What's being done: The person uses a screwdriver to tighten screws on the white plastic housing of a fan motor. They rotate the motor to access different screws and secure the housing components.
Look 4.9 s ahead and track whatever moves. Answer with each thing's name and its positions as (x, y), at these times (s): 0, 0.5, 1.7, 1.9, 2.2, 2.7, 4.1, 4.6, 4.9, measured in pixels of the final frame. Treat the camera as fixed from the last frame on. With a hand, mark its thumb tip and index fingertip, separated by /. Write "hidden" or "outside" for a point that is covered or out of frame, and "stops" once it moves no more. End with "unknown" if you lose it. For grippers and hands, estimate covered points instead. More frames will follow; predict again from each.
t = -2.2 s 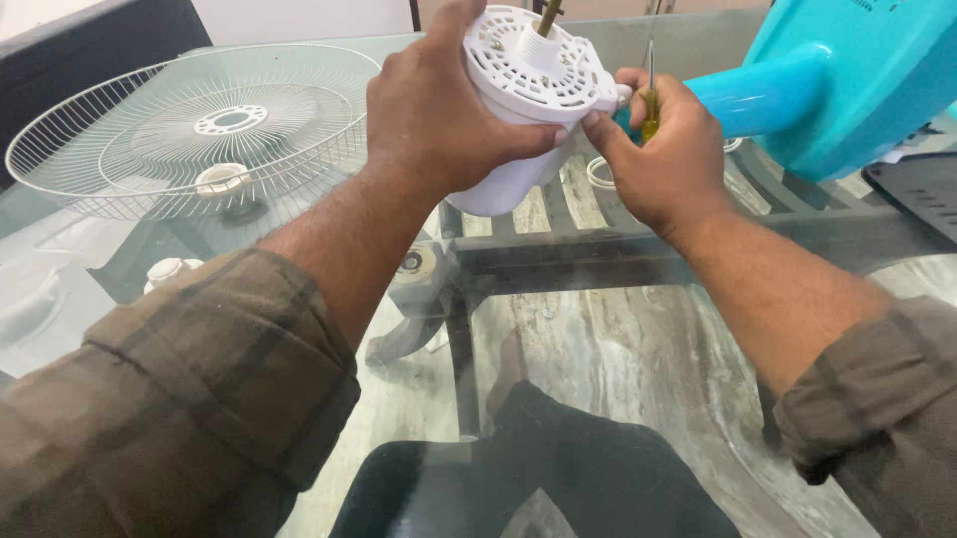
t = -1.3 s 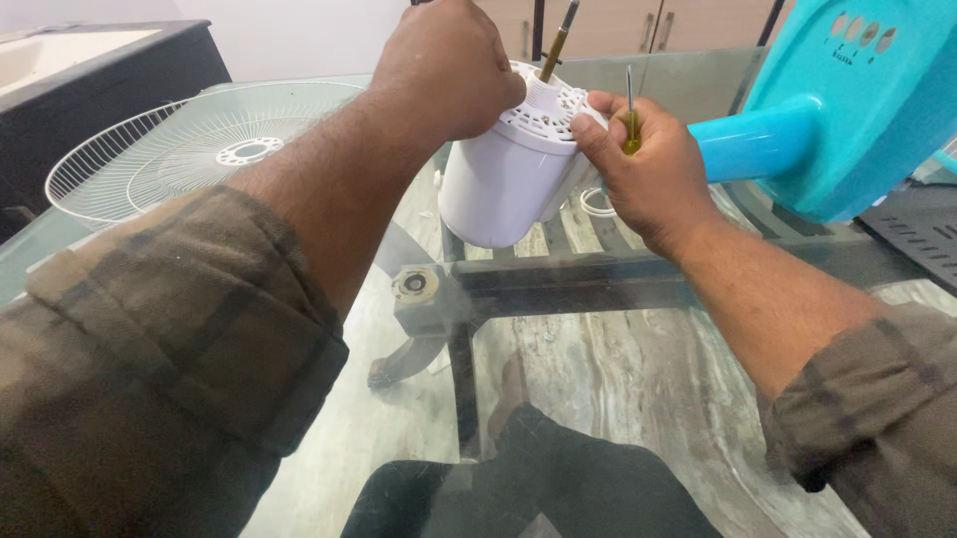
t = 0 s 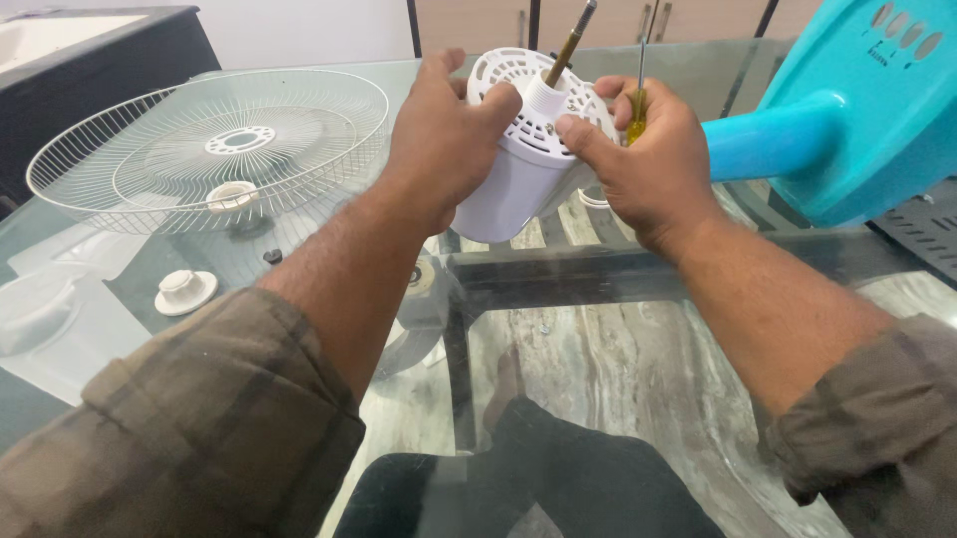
table fan with white motor housing and turquoise stand: (733, 146) (742, 144) (727, 137) (713, 131) stops
yellow-handled screwdriver: (639, 105) (653, 134) (623, 153) (612, 157) (593, 168) (621, 177) (555, 284) (498, 269) (496, 266)
left hand: (506, 98)/(465, 58) (549, 167)/(492, 59) (499, 151)/(472, 94) (501, 187)/(463, 116) (491, 205)/(445, 132) (495, 211)/(450, 141) (486, 242)/(417, 180) (488, 253)/(467, 202) (490, 259)/(472, 202)
right hand: (568, 129)/(610, 123) (579, 144)/(627, 144) (535, 190)/(602, 118) (539, 206)/(596, 132) (556, 208)/(591, 184) (582, 193)/(612, 195) (538, 254)/(536, 268) (492, 228)/(463, 239) (496, 231)/(471, 241)

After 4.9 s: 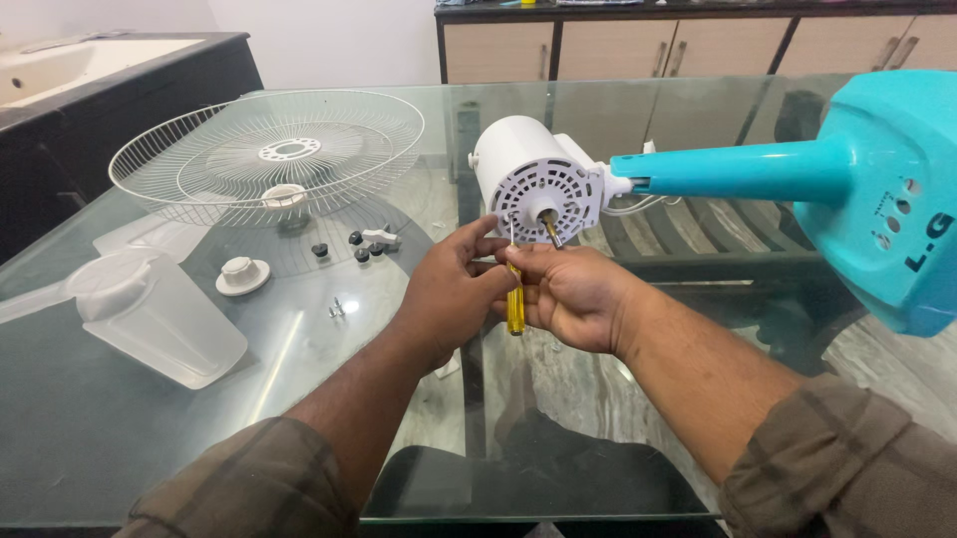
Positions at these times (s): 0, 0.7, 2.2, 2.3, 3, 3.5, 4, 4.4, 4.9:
yellow-handled screwdriver: (514, 281) (518, 286) (525, 266) (526, 267) (530, 267) (531, 264) (526, 269) (533, 270) (533, 271)
left hand: (510, 275)/(495, 220) (510, 281)/(502, 230) (542, 313)/(531, 278) (545, 312)/(527, 274) (541, 310)/(518, 277) (552, 310)/(526, 264) (543, 307)/(517, 270) (545, 305)/(532, 283) (547, 306)/(528, 279)
right hand: (516, 248)/(492, 256) (519, 242)/(490, 253) (539, 246)/(500, 249) (535, 244)/(500, 249) (526, 228)/(509, 247) (532, 218)/(506, 249) (522, 236)/(502, 248) stops

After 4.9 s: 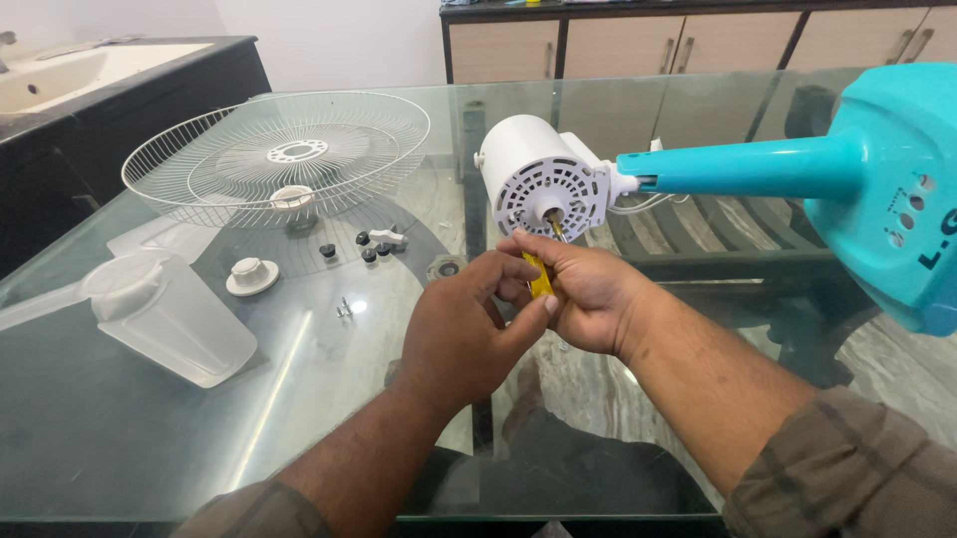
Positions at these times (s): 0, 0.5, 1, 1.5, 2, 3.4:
yellow-handled screwdriver: (535, 269) (552, 284) (560, 256) (572, 241) (571, 240) (571, 273)
left hand: (548, 304)/(529, 277) (484, 230)/(500, 240) (466, 225)/(516, 225) (452, 216)/(520, 229) (447, 211)/(522, 225) (505, 238)/(523, 226)
right hand: (524, 227)/(501, 249) (535, 255)/(523, 269) (556, 267)/(564, 250) (569, 246)/(568, 232) (567, 254)/(571, 233) (571, 286)/(576, 269)

